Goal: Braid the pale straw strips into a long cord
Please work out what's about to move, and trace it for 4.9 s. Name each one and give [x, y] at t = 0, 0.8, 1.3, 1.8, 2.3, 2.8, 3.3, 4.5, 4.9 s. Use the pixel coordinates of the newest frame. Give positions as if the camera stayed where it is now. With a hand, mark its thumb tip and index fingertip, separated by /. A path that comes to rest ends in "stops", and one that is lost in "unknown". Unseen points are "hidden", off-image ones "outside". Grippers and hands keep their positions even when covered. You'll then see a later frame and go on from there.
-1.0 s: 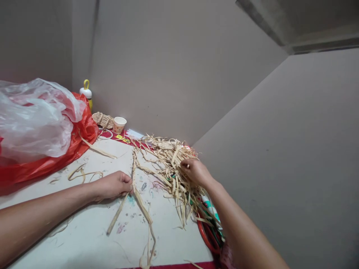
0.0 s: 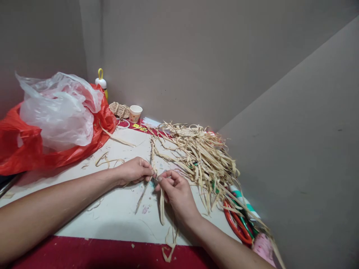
short straw strip: [162, 205] [157, 205] [155, 206] [156, 203] [156, 199] [154, 194] [155, 192] hidden hidden
left hand: [158, 173]/[151, 179] [157, 174]/[151, 180] [157, 171]/[151, 181] [159, 171]/[151, 179] [158, 171]/[150, 177] [151, 172]/[148, 177] [154, 176]/[156, 180] [158, 169]/[156, 173] [157, 172]/[154, 178]
right hand: [158, 175]/[162, 180] [155, 176]/[156, 181] [152, 175]/[154, 183] [164, 167]/[163, 168] [156, 171]/[159, 178] [151, 167]/[153, 177] [152, 166]/[157, 177] [156, 169]/[157, 176] [155, 173]/[156, 180]

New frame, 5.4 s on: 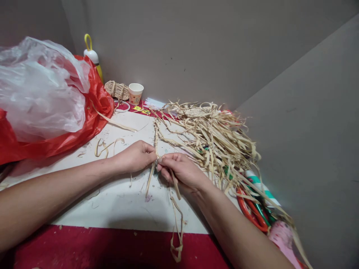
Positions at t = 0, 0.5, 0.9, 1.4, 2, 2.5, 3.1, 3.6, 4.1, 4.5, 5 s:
wide straw strip: hidden hidden hidden hidden hidden hidden [231, 146] [255, 128] [233, 164] [241, 150] [273, 164]
left hand: [155, 158]/[152, 167] [154, 161]/[149, 166] [162, 161]/[157, 169] [162, 157]/[157, 164] [162, 163]/[158, 169] stops
right hand: [157, 161]/[157, 170] [156, 165]/[159, 180] [147, 175]/[150, 178] [159, 166]/[169, 176] [174, 144]/[178, 150] [214, 115]/[218, 121] [233, 144]/[232, 145] [283, 117]/[272, 122] [243, 147]/[239, 138] [258, 135]/[251, 139] [289, 121]/[280, 132]

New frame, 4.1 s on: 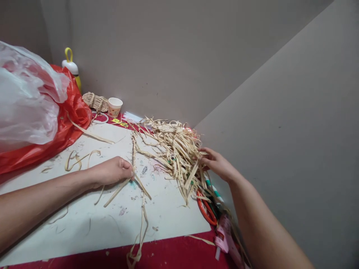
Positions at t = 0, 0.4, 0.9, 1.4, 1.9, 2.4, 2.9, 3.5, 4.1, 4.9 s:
wide straw strip: [193, 173] [197, 161] [215, 171] [185, 172] [185, 172] hidden hidden hidden hidden hidden
long straw strip: hidden hidden hidden hidden hidden [214, 162] [206, 157] [175, 158] [183, 150] [188, 172]
right hand: [199, 158]/[197, 151] [207, 150]/[204, 152] [222, 141]/[218, 148] [210, 136]/[212, 137] [270, 147]/[269, 151] [216, 150]/[213, 153] [210, 155]/[208, 154] [172, 140]/[175, 142] [172, 134]/[174, 134] [180, 146]/[182, 145]

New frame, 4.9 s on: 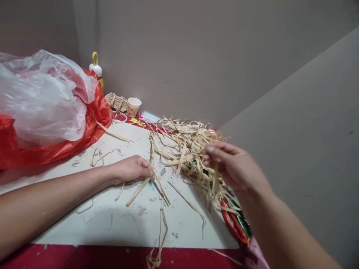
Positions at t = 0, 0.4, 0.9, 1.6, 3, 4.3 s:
long straw strip: [215, 178] [172, 194] [174, 212] [171, 206] [174, 211] [173, 218]
right hand: [207, 148]/[208, 148] [163, 175]/[167, 175] [155, 175]/[157, 175] [154, 176]/[157, 178] [152, 174]/[160, 182] [154, 174]/[154, 180]

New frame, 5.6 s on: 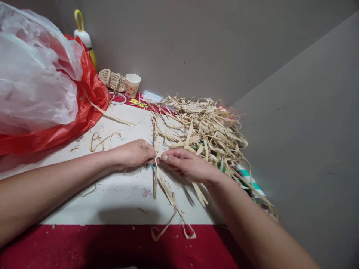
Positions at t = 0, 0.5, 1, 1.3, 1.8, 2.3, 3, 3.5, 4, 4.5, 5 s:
long straw strip: [197, 191] [160, 218] [168, 216] [136, 198] [132, 193] hidden hidden hidden hidden hidden hidden
left hand: [156, 159]/[150, 164] [160, 159]/[151, 167] [164, 164]/[157, 170] [164, 160]/[160, 165] [162, 162]/[157, 171] [158, 167]/[153, 180] [160, 171]/[161, 180] [158, 161]/[158, 168] [161, 162]/[157, 169] [157, 162]/[153, 168] [162, 161]/[152, 165]
right hand: [161, 158]/[166, 168] [154, 167]/[150, 177] [153, 178]/[155, 188] [180, 165]/[179, 177] [156, 157]/[162, 171] [155, 159]/[164, 170] [156, 161]/[165, 169] [158, 159]/[159, 168] [157, 162]/[157, 172] [164, 166]/[172, 179] [154, 174]/[156, 188]

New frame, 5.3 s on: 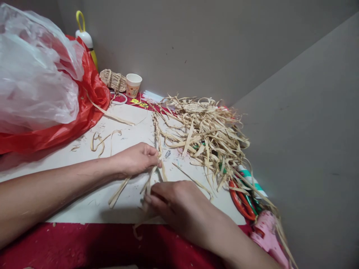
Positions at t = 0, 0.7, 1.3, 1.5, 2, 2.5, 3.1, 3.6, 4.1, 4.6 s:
left hand: [165, 165]/[159, 169] [160, 164]/[158, 173] [161, 174]/[161, 181] [160, 180]/[163, 180] [157, 160]/[159, 165] [156, 163]/[156, 173] [157, 164]/[152, 171] [164, 166]/[161, 173] [167, 166]/[165, 174] [159, 170]/[157, 180]
right hand: [152, 197]/[162, 210] [158, 161]/[164, 174] [158, 162]/[168, 174] [156, 163]/[165, 176] [159, 163]/[158, 171] [159, 165]/[158, 173] [162, 169]/[171, 182] [153, 188]/[162, 200] [161, 160]/[164, 173] [158, 163]/[162, 176]

